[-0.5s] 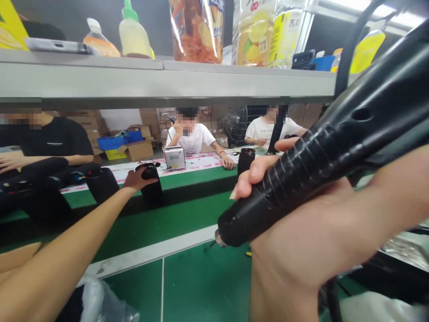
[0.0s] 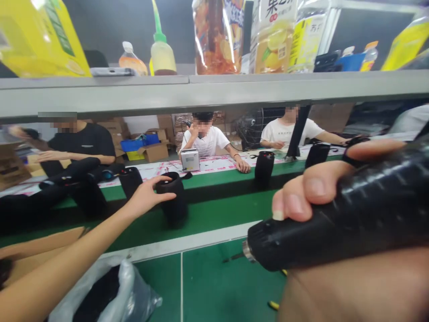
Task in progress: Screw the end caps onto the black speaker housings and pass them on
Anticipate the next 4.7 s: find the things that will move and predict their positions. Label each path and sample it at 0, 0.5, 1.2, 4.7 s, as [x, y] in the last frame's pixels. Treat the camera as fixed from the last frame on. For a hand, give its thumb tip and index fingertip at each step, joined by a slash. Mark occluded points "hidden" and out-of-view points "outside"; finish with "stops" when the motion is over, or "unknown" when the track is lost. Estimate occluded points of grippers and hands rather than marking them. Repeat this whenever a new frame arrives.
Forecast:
black electric screwdriver: [310, 171] [282, 182] [189, 151] hidden
black speaker housing with red wires: [173, 199] [198, 279] [205, 274] [191, 281]
left hand: [176, 191]/[173, 181] [196, 313]/[198, 266] [203, 303]/[196, 267] outside/[182, 243]

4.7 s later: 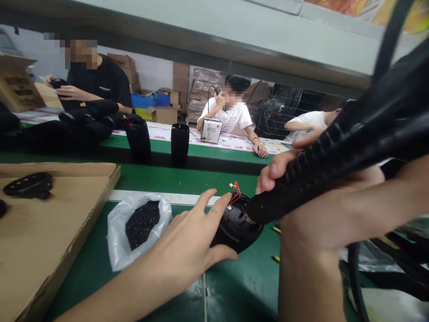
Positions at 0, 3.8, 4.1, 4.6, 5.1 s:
left hand: [231, 250]/[231, 195] [257, 260]/[265, 271] [249, 254]/[226, 185] [246, 243]/[230, 193] [249, 242]/[236, 199]

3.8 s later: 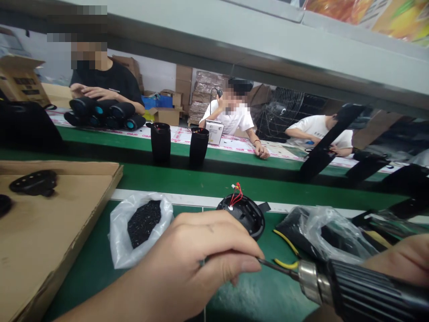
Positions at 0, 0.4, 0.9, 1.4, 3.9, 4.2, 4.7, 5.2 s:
black speaker housing with red wires: [241, 219] [235, 226] [236, 226] [233, 227] [240, 216] [240, 216] [240, 216] [242, 223]
left hand: [258, 260]/[265, 270] [250, 255]/[228, 186] [247, 244]/[231, 195] [250, 244]/[237, 200] [241, 247]/[257, 239] [260, 268]/[262, 261] [258, 251]/[261, 248] [246, 244]/[238, 191]

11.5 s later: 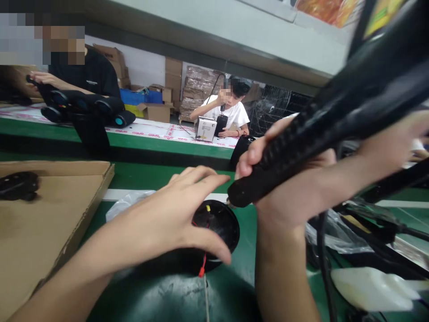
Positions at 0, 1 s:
left hand: [229, 259]/[236, 188] [217, 282]/[222, 216]

